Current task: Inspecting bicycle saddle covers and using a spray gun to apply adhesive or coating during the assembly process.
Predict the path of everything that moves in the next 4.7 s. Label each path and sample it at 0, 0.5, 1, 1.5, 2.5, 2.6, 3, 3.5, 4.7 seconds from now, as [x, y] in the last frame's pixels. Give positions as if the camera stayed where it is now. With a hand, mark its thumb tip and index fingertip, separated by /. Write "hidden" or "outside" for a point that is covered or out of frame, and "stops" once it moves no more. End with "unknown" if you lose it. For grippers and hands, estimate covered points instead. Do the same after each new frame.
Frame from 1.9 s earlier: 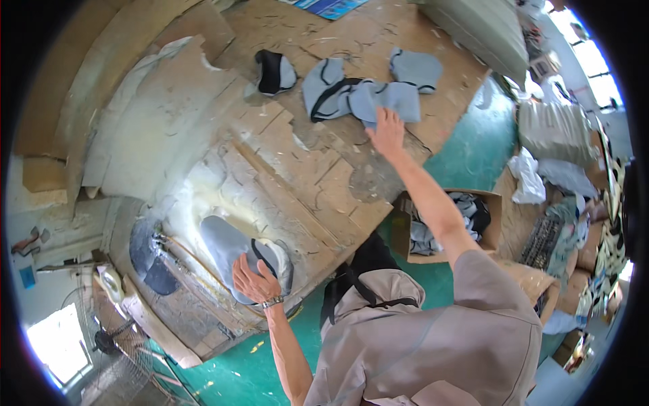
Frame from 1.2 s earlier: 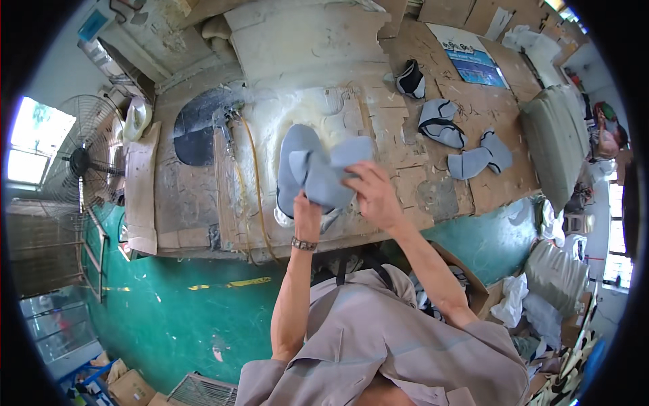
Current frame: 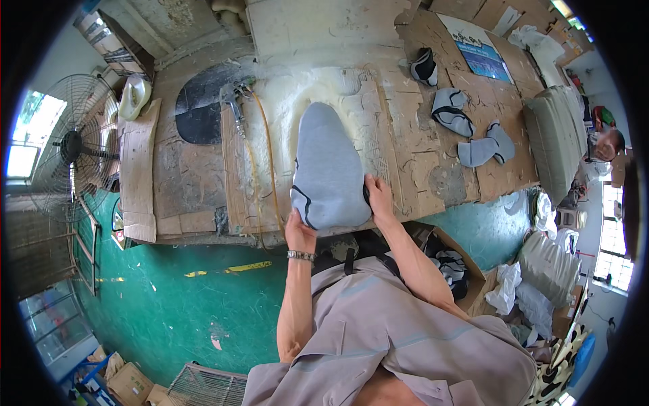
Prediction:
grey saddle cover with black trim: [330, 178] [330, 154] [326, 150] [326, 150] hidden hidden hidden hidden hidden
grey saddle cover with black lining: [424, 67] [424, 67] [424, 67] [422, 58] [332, 174] [332, 171] [312, 157] [310, 165] [310, 165]
grey saddle cover with black trim: [501, 142] [501, 142] [501, 142] [501, 142] [501, 142] [501, 142] [501, 142] [501, 142] [470, 113]
grey saddle cover with black trim: [476, 152] [476, 152] [476, 152] [476, 152] [476, 152] [476, 152] [476, 152] [479, 153] [391, 159]
left hand: [290, 206]/[297, 201] [282, 176]/[276, 173] [342, 149]/[332, 130] [343, 147]/[332, 126] [300, 199]/[304, 195] [298, 197]/[302, 196] [281, 169]/[278, 173] [314, 158]/[302, 148] [321, 159]/[307, 152]
right hand: [366, 172]/[363, 180] [358, 150]/[360, 158] [409, 93]/[417, 90] [418, 72]/[420, 72] [382, 180]/[369, 179] [378, 184]/[371, 183] [352, 161]/[353, 163] [484, 153]/[493, 161] [440, 119]/[441, 99]

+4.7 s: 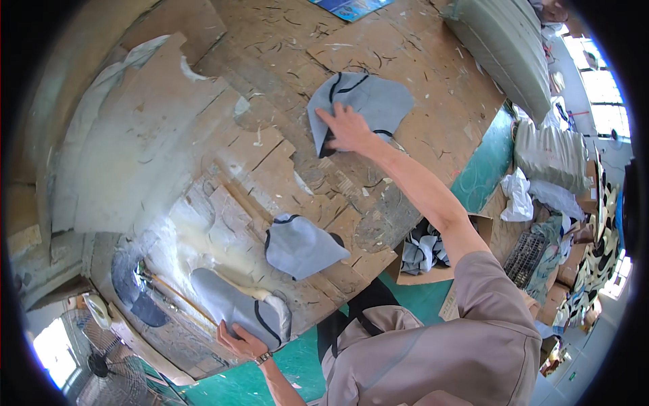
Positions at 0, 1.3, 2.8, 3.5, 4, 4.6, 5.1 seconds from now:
grey saddle cover with black trim: [373, 104] [228, 333] [242, 292] [239, 287] stops
grey saddle cover with black trim: [327, 110] [294, 277] [294, 277] [296, 248] [223, 367] [232, 390] [214, 382]
left hand: [234, 325]/[221, 322] [222, 349]/[223, 328] [223, 317]/[224, 319] [247, 330]/[234, 318] [230, 344]/[238, 314] [208, 381]/[207, 356] [217, 364]/[209, 353]
right hand: [337, 139]/[322, 110] [260, 350]/[248, 350] [264, 289]/[272, 286] [302, 247]/[311, 226] [267, 337]/[258, 319] [297, 339]/[284, 330] [252, 352]/[249, 344]

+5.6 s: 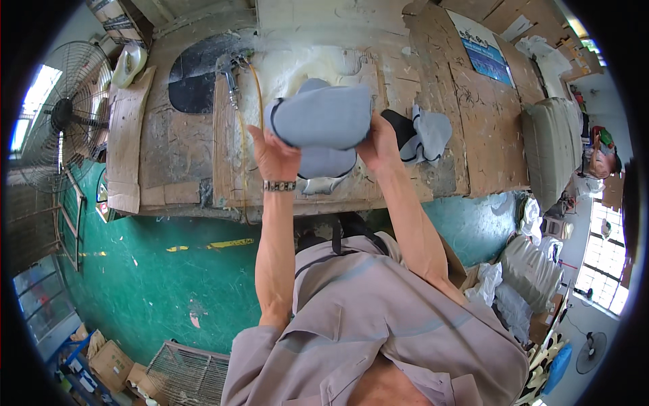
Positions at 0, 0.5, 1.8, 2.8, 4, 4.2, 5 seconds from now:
grey saddle cover with black trim: [320, 118] [319, 131] [323, 124] hidden hidden hidden hidden
grey saddle cover with black trim: [400, 130] [400, 130] [397, 126] [324, 124] [340, 125] [340, 125] hidden
grey saddle cover with black lining: [432, 134] [432, 134] [432, 134] [432, 134] [447, 120] [438, 110] [329, 142]
left hand: [257, 129]/[278, 113] [279, 143]/[276, 149] [362, 123]/[371, 119] [267, 114]/[279, 114] [292, 129]/[289, 121] [350, 132]/[354, 132] [292, 169]/[300, 158]
right hand: [368, 110]/[358, 108] [355, 146]/[353, 150] [440, 104]/[439, 110] [382, 116]/[368, 115] [462, 114]/[461, 114] [456, 95]/[456, 92] [361, 179]/[364, 170]

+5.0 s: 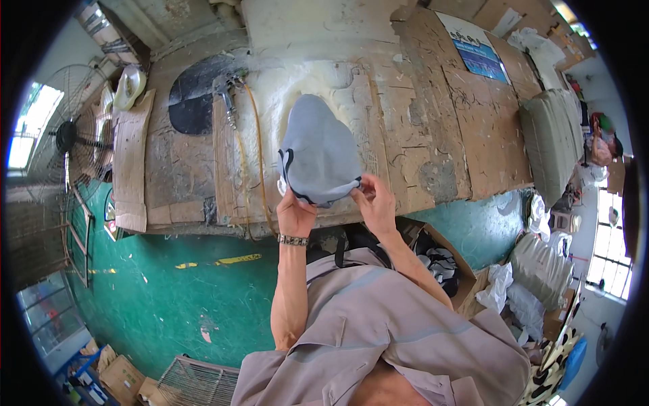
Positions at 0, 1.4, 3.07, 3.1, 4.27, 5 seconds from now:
grey saddle cover with black lining: [319, 157] [319, 144] hidden hidden [323, 154] [323, 154]
bunch of grey and black saddle covers: hidden hidden [402, 256] [401, 256] [461, 278] [211, 111]
left hand: [286, 187]/[293, 175] [276, 155]/[273, 161] [408, 246]/[422, 241] [407, 246]/[421, 241] [451, 286]/[465, 278] [197, 176]/[195, 139]
right hand: [353, 191]/[356, 182] [348, 156]/[350, 161] [396, 269]/[411, 271] [396, 268]/[411, 271] [441, 295]/[444, 289] [242, 176]/[243, 159]

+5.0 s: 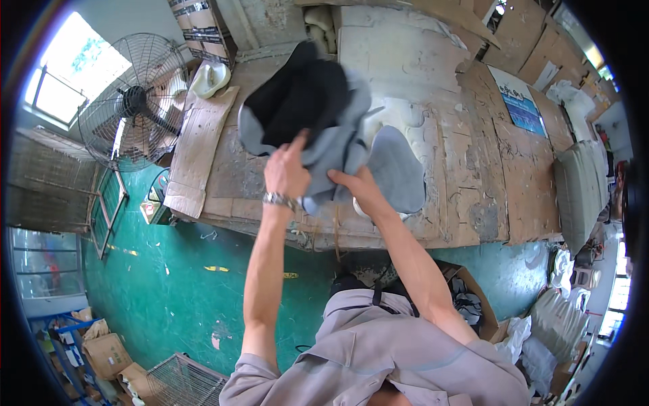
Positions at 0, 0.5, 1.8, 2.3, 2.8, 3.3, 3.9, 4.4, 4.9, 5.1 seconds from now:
bunch of grey and black saddle covers: [306, 117] [286, 150] [279, 136] [279, 136] [279, 136] [279, 136] [245, 115] [247, 133] stops
grey saddle cover with black trim: hidden [366, 144] [399, 166] [405, 171] [393, 178] [394, 171] stops
grey saddle cover with black lining: hidden hidden [448, 161] [445, 166] [445, 166] [445, 166] [445, 166] [445, 163] [465, 146] [442, 133]
grey saddle cover with black trim: hidden hidden hidden hidden hidden [319, 136] [319, 136] [319, 136] [276, 127] [267, 137]
left hand: [296, 167]/[303, 133] [235, 161]/[230, 153] [379, 157]/[379, 157] [380, 158]/[386, 160] [364, 172]/[355, 176] [334, 173]/[328, 148] [226, 124]/[221, 112] [276, 159]/[271, 137] [259, 142]/[247, 141] [278, 159]/[270, 156]
right hand: [340, 176]/[339, 164] [380, 143]/[385, 132] [466, 170]/[471, 173] [435, 177]/[421, 178] [423, 197]/[417, 204] [428, 198]/[426, 199] [447, 221]/[454, 211] [456, 197]/[456, 191] [477, 132]/[476, 126] [470, 116]/[470, 106]

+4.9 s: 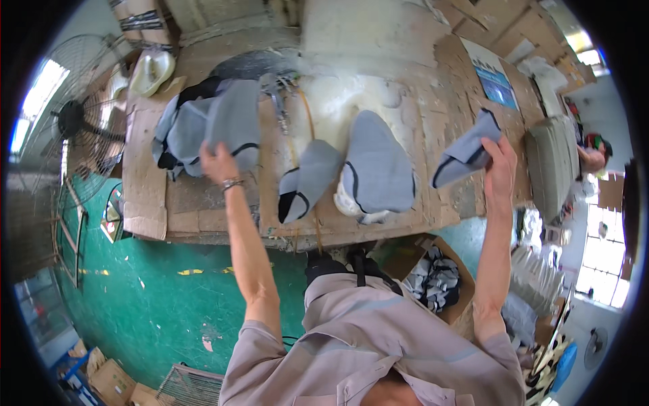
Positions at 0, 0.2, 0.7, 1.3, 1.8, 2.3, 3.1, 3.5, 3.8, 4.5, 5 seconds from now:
grey saddle cover with black lining: [467, 149] [449, 138] [391, 181] [382, 171] [383, 167] [390, 160] [390, 160] [390, 160] [390, 160] hidden hidden
grey saddle cover with black trim: [307, 181] [307, 181] [307, 181] [307, 181] [307, 181] [310, 176] [358, 118] [376, 186] [370, 204] [368, 168] [368, 166]
grey saddle cover with black trim: [233, 124] [225, 138] stops
left hand: [216, 146]/[201, 145] [244, 168]/[233, 166] [362, 190]/[365, 182] [347, 167]/[341, 176] [343, 163]/[335, 170] [340, 163]/[328, 159] [352, 122]/[355, 105] [346, 189]/[347, 188] [344, 193]/[351, 193] [336, 165]/[329, 169] [213, 159]/[187, 169]
right hand: [481, 134]/[479, 126] [481, 122]/[479, 109] [429, 211]/[415, 200] [409, 183]/[404, 184] [409, 183]/[406, 186] [408, 178]/[406, 180] [410, 146]/[366, 149] [423, 198]/[412, 199] [395, 216]/[382, 217] [402, 183]/[399, 187] [422, 186]/[420, 185]

